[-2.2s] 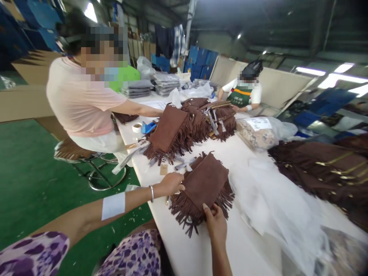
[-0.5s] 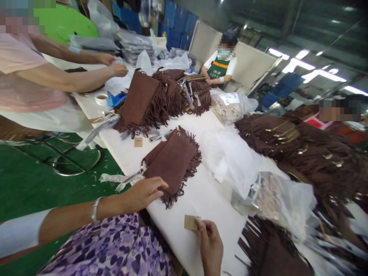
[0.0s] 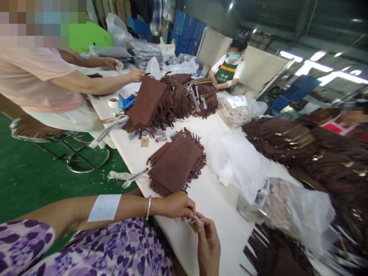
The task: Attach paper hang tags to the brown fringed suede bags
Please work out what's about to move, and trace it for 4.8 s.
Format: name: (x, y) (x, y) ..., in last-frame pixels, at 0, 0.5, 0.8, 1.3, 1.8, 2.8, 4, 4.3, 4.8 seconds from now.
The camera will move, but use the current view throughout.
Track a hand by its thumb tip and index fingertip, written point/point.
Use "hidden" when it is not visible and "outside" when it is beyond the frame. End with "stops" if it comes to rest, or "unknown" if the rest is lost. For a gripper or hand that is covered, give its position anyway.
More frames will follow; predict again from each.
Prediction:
brown paper hang tag: (193, 225) (196, 233) hidden hidden hidden hidden hidden (165, 205) (167, 207)
left hand: (192, 217)/(194, 219) (178, 201)/(179, 204) (178, 204)/(178, 207) (149, 185)/(151, 188) (146, 174)/(149, 169) (150, 183)/(152, 179) (144, 187)/(144, 185) (142, 172)/(149, 166) (167, 203)/(170, 198)
right hand: (198, 221)/(197, 222) (199, 223)/(199, 221) (184, 210)/(186, 204) (166, 196)/(167, 198) (159, 183)/(161, 185) (166, 180)/(169, 183) (155, 183)/(158, 188) (169, 181)/(169, 183) (177, 185)/(176, 186)

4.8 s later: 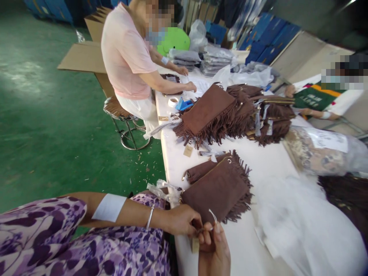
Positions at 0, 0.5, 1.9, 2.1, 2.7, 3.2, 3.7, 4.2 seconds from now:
left hand: (196, 238)/(200, 233) (202, 238)/(201, 237) (181, 221)/(176, 228) (174, 213)/(175, 213) (177, 202)/(177, 197) (176, 206)/(178, 204) (175, 208)/(179, 207) (182, 205)/(179, 210)
right hand: (217, 228)/(213, 226) (220, 246)/(223, 243) (189, 229)/(184, 227) (187, 222)/(183, 221) (188, 210)/(188, 207) (185, 213)/(186, 209) (183, 211)/(185, 208) (183, 213)/(184, 206)

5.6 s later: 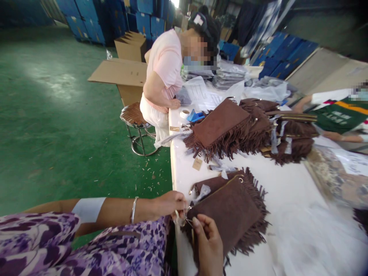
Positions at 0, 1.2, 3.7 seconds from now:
brown fringed suede bag: (227, 215) (224, 222) (224, 137)
left hand: (189, 207)/(186, 211) (174, 224)/(178, 220) (217, 136)/(219, 133)
right hand: (196, 221)/(197, 219) (187, 223)/(187, 220) (213, 206)/(226, 194)

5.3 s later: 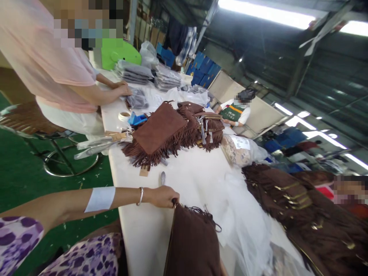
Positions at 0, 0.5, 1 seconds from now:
brown fringed suede bag: (194, 244) (181, 232) (163, 152)
left hand: (174, 207)/(177, 207) (156, 199)/(164, 202) (126, 172)/(134, 169)

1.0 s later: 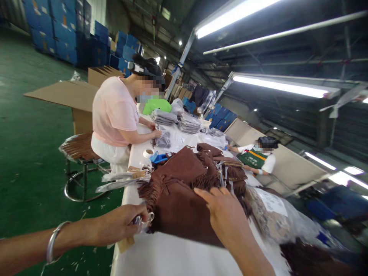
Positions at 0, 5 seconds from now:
brown fringed suede bag: (184, 212) (177, 174)

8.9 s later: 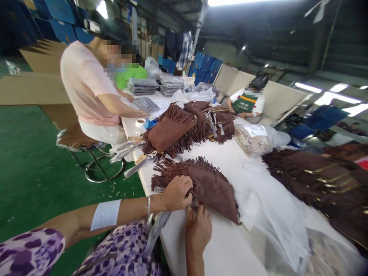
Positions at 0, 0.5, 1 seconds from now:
left hand: (190, 196)/(193, 189) (176, 195)/(178, 181) (172, 196)/(176, 192)
right hand: (193, 210)/(197, 205) (183, 216)/(185, 211) (158, 219)/(151, 221)

